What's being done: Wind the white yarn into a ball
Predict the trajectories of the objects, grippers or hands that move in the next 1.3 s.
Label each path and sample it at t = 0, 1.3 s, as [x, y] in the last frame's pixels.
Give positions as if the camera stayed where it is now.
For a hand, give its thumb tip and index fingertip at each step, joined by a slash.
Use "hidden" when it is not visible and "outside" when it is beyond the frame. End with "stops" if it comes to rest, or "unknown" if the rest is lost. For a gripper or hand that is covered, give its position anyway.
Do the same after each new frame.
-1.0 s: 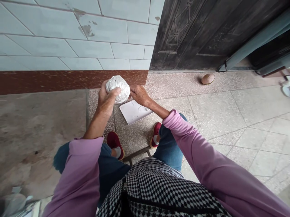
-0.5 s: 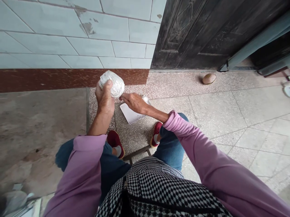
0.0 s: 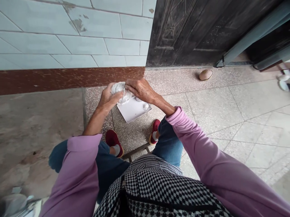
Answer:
large white yarn ball: [121, 92] [103, 81]
left hand: [125, 91]/[117, 86] [107, 76]/[99, 76]
right hand: [124, 85]/[124, 91] [116, 102]/[119, 108]

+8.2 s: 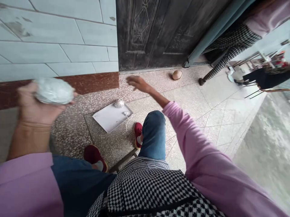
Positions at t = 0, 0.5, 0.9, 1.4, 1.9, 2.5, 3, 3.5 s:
large white yarn ball: [53, 91] [6, 82] [38, 87] [66, 90] [66, 91] [83, 93] [71, 91] [97, 102]
left hand: [31, 78]/[52, 81] outside/[10, 72] unknown
right hand: [126, 82]/[125, 84] [117, 92]/[124, 97] [169, 91]/[170, 91] [92, 90]/[89, 88] [79, 87]/[98, 95] [87, 110]/[95, 104] [86, 110]/[96, 112] [94, 90]/[102, 96]

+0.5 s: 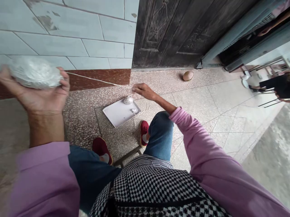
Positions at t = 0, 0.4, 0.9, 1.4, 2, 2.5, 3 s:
large white yarn ball: [34, 72] [60, 78] [84, 84] [84, 84] [99, 87] [87, 84] [110, 97]
right hand: [128, 89]/[135, 94] [179, 92]/[180, 92] [107, 85]/[104, 83] [95, 81]/[111, 90] [100, 104]/[107, 99] [99, 104]/[108, 106] [109, 85]/[115, 92]

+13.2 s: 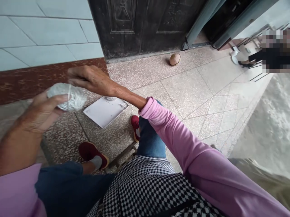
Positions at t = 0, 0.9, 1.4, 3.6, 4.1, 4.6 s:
large white yarn ball: [67, 97] [76, 100] [19, 85] hidden hidden [19, 93]
left hand: [82, 99]/[68, 91] [81, 105]/[81, 94] [13, 83]/[22, 72] unknown
right hand: [59, 97]/[62, 92] [65, 82]/[79, 88] [51, 111]/[77, 105] [148, 80]/[150, 80] [158, 77]/[158, 78] [77, 76]/[84, 72]

